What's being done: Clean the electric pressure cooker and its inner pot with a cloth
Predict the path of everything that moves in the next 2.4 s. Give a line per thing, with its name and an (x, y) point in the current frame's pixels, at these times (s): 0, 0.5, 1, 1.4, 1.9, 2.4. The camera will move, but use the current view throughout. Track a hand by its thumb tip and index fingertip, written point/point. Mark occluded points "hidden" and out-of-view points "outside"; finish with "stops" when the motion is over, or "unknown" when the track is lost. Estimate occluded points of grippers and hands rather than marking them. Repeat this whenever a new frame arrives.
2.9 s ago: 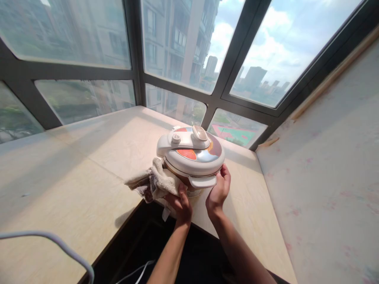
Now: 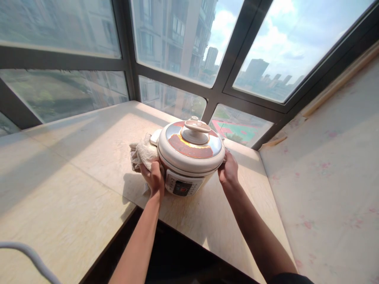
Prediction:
beige patterned cloth: (143, 155) (138, 168) (129, 168) (133, 179) (128, 178) (147, 102)
left hand: (157, 162)/(149, 151) (149, 175)/(142, 173) (132, 167)/(129, 165) (141, 177)/(120, 167) (131, 176)/(130, 165) (143, 108)/(141, 90)
right hand: (224, 150)/(223, 151) (226, 151)/(222, 153) (231, 179)/(238, 161) (188, 216)/(187, 194) (199, 215)/(201, 192) (237, 164)/(237, 152)

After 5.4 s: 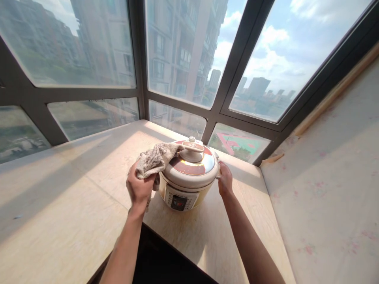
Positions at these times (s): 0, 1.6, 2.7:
electric pressure cooker: (188, 175) (186, 166) (186, 166)
beige patterned cloth: (154, 161) (256, 201) (280, 232)
left hand: (155, 169)/(144, 160) (246, 208)/(253, 188) (280, 228)/(291, 231)
right hand: (221, 164)/(217, 162) (266, 218)/(249, 206) (278, 235)/(283, 223)

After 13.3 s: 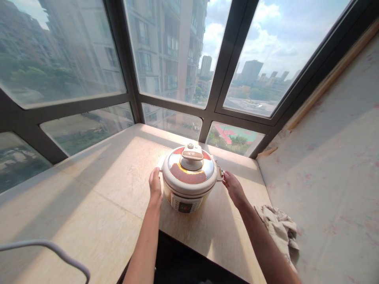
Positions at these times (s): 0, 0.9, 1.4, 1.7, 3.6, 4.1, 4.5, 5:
electric pressure cooker: (189, 177) (189, 177) (199, 183) (225, 194) (250, 200) (269, 212) (270, 214) (268, 217)
left hand: (157, 168)/(159, 169) (161, 164)/(164, 165) (170, 171)/(173, 174) (195, 175)/(197, 180) (217, 180)/(219, 187) (231, 189)/(234, 195) (231, 187)/(234, 194) (203, 216)/(206, 214)
right hand: (225, 173)/(223, 172) (217, 174)/(214, 176) (229, 181)/(225, 180) (258, 197)/(253, 198) (289, 206)/(281, 203) (315, 221)/(304, 215) (318, 230)/(310, 224) (225, 247)/(219, 257)

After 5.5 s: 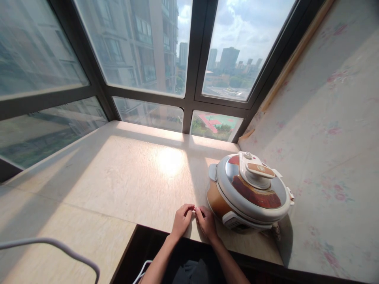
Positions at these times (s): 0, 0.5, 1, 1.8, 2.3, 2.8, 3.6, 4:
left hand: (190, 211)/(195, 208) (190, 211)/(195, 208) (190, 211)/(195, 208) (190, 210)/(195, 208) (190, 211)/(195, 208) (190, 210)/(195, 208) (204, 181)/(201, 176) (217, 174)/(217, 175)
right hand: (197, 207)/(195, 215) (197, 208)/(194, 214) (197, 208)/(194, 214) (197, 208)/(194, 214) (197, 208)/(194, 214) (198, 210)/(194, 217) (304, 217)/(293, 209) (287, 192)/(282, 186)

